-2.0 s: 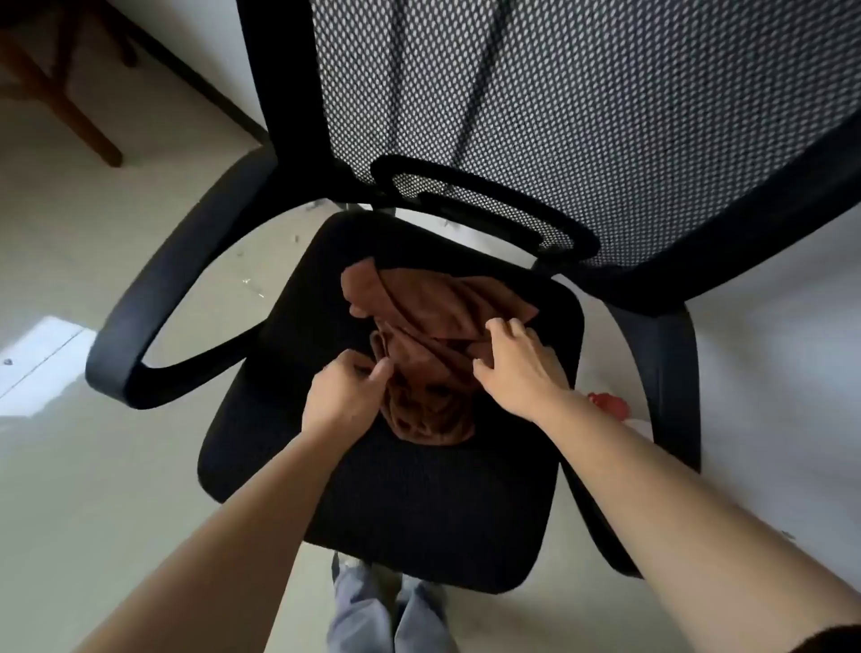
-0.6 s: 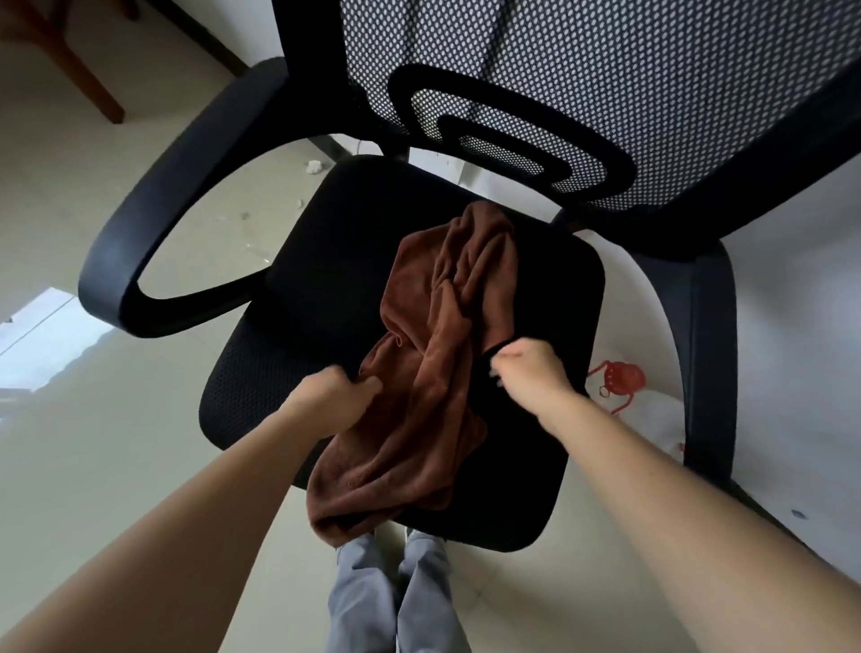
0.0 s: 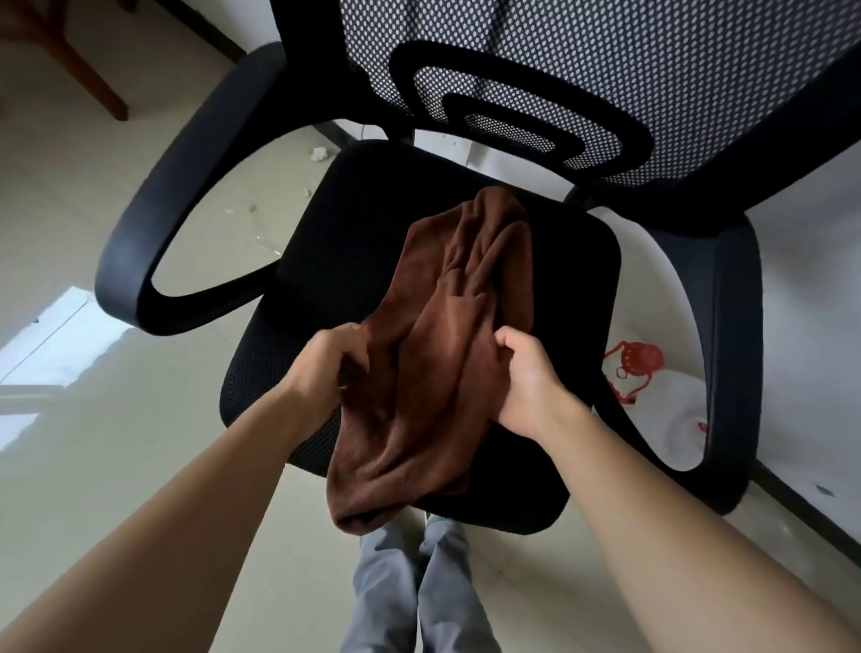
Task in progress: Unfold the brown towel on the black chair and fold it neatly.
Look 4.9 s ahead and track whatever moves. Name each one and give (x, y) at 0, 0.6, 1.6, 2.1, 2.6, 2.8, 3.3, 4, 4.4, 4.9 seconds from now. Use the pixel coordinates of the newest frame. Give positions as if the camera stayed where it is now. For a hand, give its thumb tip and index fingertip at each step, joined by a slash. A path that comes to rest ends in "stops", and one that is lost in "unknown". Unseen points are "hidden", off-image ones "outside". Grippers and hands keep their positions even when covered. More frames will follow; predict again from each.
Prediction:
brown towel: (430, 357) (471, 429) (762, 378) hidden (785, 375) hidden (766, 311) outside (500, 298) (441, 390)
left hand: (368, 364)/(365, 356) (302, 345)/(325, 359) unknown
right hand: (487, 340)/(468, 349) (640, 346)/(664, 381) outside outside outside unknown

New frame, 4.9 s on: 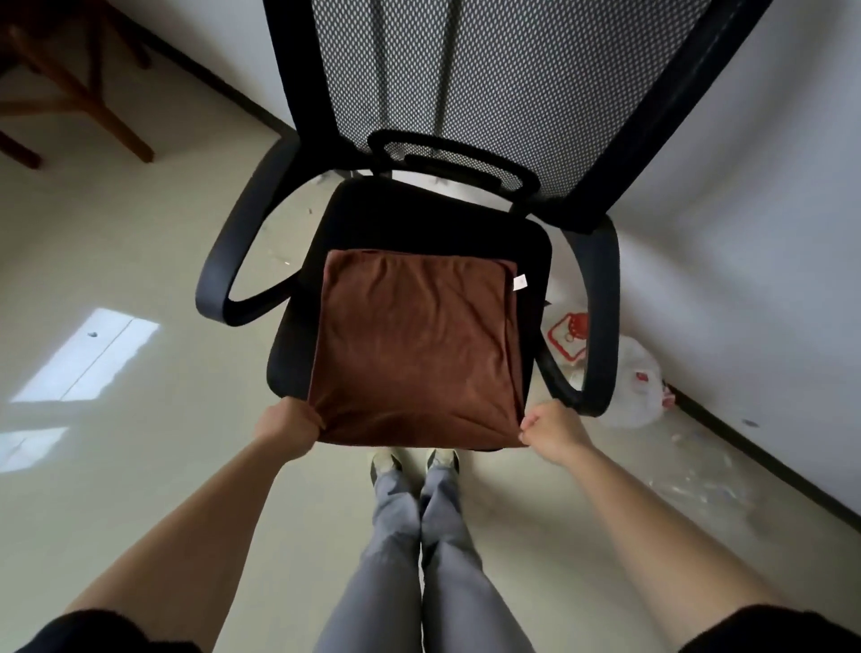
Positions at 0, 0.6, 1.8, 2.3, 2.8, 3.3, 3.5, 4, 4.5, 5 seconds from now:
brown towel: (418, 347) (419, 343) (418, 337) (421, 336) (421, 343) (420, 325) stops
left hand: (301, 421)/(320, 421) (334, 388)/(327, 376) (352, 268)/(345, 268) (349, 249)/(351, 249) (346, 248)/(332, 238) (348, 216)/(342, 214) (355, 221)/(346, 209) (356, 326)/(346, 321) (320, 397)/(299, 405) (309, 397)/(302, 399)
right hand: (525, 432)/(521, 434) (506, 396)/(510, 387) (494, 273)/(497, 269) (510, 265)/(517, 263) (508, 272)/(522, 262) (513, 249)/(513, 248) (506, 249)/(521, 239) (493, 321)/(494, 313) (498, 403)/(509, 405) (506, 401)/(509, 415)

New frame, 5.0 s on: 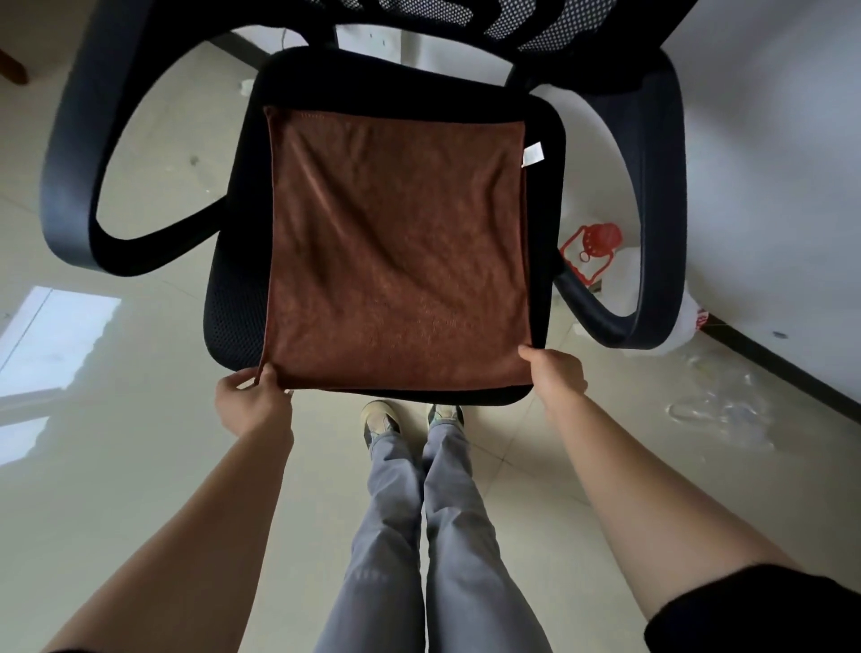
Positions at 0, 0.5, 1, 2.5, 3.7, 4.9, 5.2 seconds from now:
brown towel: (398, 252) (402, 271) (402, 269) (404, 268) (410, 222) (406, 217) (398, 236)
left hand: (267, 367)/(259, 370) (270, 382)/(259, 382) (298, 344)/(251, 347) (282, 373)/(289, 401) (264, 202)/(268, 185) (283, 246)/(282, 262) (274, 265)/(274, 282)
right hand: (523, 343)/(527, 360) (521, 396)/(537, 414) (521, 264)/(528, 262) (509, 396)/(519, 400) (543, 221)/(536, 218) (515, 243)/(526, 262) (520, 228)/(530, 232)

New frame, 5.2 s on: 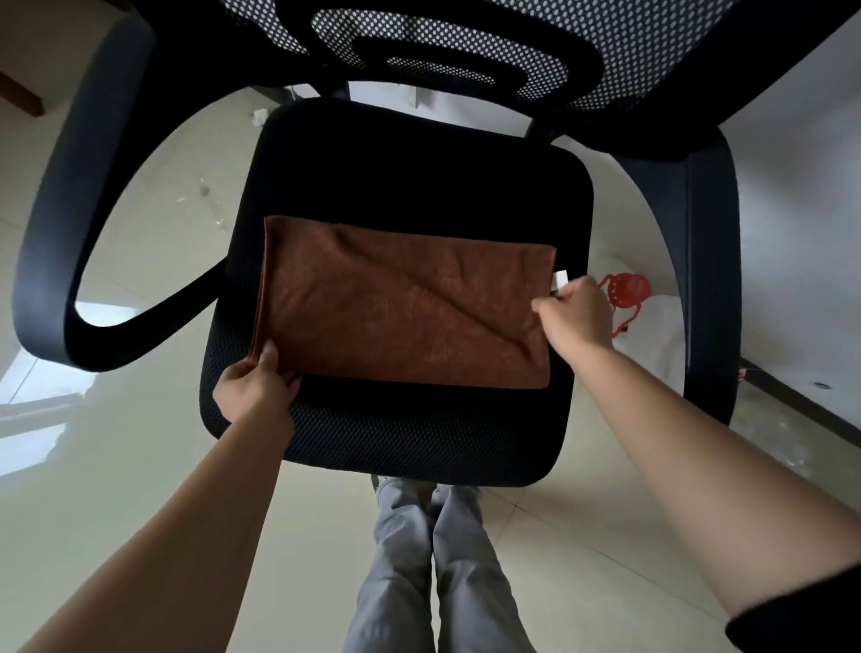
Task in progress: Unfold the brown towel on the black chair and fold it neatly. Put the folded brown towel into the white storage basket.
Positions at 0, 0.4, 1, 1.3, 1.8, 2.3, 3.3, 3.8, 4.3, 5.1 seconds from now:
brown towel: (406, 306) (407, 302) (411, 302) (406, 306) (338, 303) (295, 288) (304, 360) outside hidden hidden
left hand: (271, 336)/(271, 355) (283, 331)/(279, 347) (283, 347)/(234, 355) (356, 354)/(330, 333) (301, 333)/(306, 318) (226, 307)/(268, 322) (278, 373)/(298, 372) outside unknown
right hand: (541, 298)/(552, 302) (546, 233)/(550, 243) (544, 322)/(558, 327) (519, 339)/(528, 348) (389, 277)/(394, 287) (257, 305)/(275, 321) (372, 316)/(378, 310) (342, 623)/(339, 569) unknown

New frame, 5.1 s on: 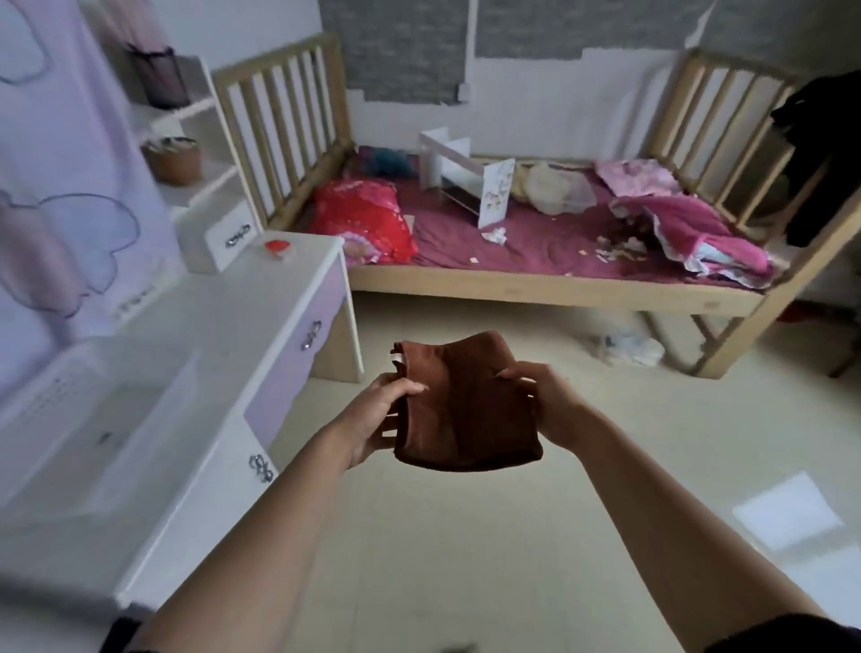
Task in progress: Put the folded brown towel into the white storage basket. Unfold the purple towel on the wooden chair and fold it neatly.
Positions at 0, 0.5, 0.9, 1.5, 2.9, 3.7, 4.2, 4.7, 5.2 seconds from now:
brown towel: (465, 404) (264, 325) (109, 355) (43, 425) (63, 410) hidden hidden hidden hidden
left hand: (426, 385)/(424, 383) (233, 342)/(234, 343) (81, 394)/(78, 396) (39, 478)/(32, 482) (242, 330)/(251, 323) (850, 454)/(855, 444) outside outside unknown
right hand: (502, 377)/(494, 379) (290, 311)/(291, 315) (147, 344)/(147, 341) (107, 409)/(92, 402) (270, 329)/(285, 319) outside outside outside unknown

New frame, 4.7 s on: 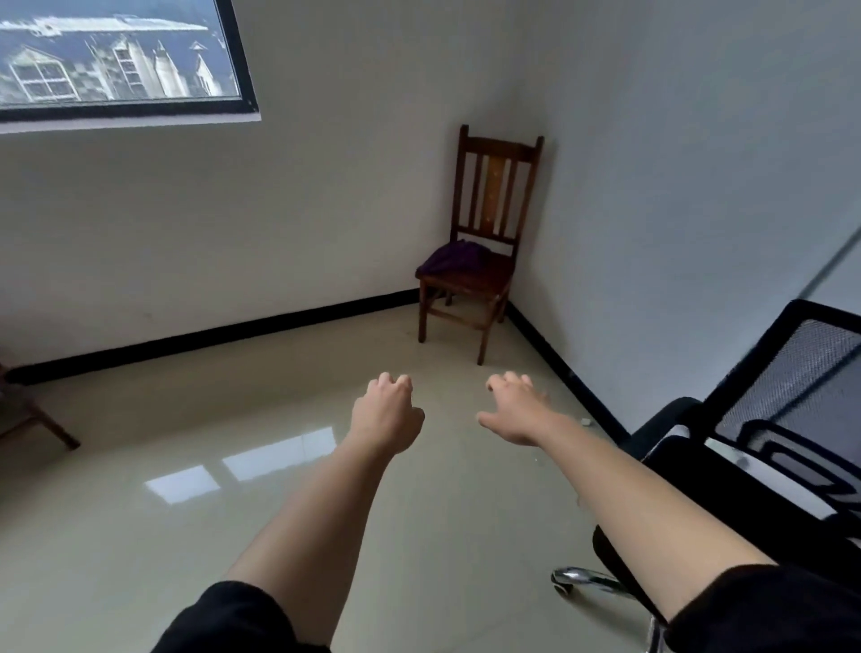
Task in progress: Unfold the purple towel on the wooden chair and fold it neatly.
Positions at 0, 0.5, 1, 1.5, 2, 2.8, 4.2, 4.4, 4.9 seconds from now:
purple towel: (455, 257) (455, 257) (455, 257) (455, 257) (455, 257) (458, 254) (446, 266) (448, 267) (448, 277)
left hand: (413, 403)/(404, 387) (443, 266)/(437, 263) (449, 213)/(445, 214) (465, 206)/(465, 212) (459, 245)/(464, 247) (450, 259)/(451, 263) (435, 270)/(435, 272) (428, 275)/(431, 282) (439, 280)/(439, 289)
right hand: (479, 413)/(491, 390) (491, 279)/(503, 273) (491, 219)/(499, 216) (497, 211)/(500, 211) (485, 241)/(485, 241) (470, 256)/(475, 255) (468, 256)/(467, 255) (468, 260)/(474, 258) (461, 262)/(461, 263)

